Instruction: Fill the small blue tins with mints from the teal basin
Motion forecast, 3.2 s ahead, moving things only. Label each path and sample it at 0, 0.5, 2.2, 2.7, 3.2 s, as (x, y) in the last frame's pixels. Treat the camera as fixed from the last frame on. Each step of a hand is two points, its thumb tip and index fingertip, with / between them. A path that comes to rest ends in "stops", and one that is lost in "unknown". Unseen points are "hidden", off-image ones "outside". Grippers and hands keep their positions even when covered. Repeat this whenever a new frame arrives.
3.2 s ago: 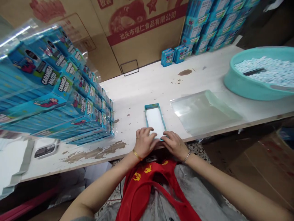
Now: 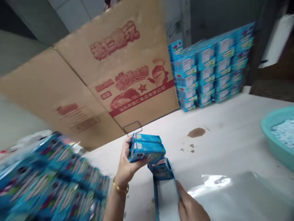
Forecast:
bunch of small blue tins: hidden (152, 185) (151, 183) (151, 183) outside
bunch of small blue tins: (147, 149) outside (157, 214) (157, 214) outside
left hand: (149, 159)/(137, 137) outside/(146, 210) outside unknown

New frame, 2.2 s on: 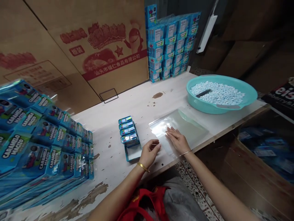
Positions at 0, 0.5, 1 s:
blue cardboard display tray: (131, 146) (131, 146) (142, 187)
bunch of small blue tins: (126, 125) (126, 125) (130, 156)
bunch of small blue tins: (129, 137) (129, 137) (139, 173)
right hand: (167, 134)/(164, 133) (141, 133)/(140, 127) (142, 184)/(141, 161)

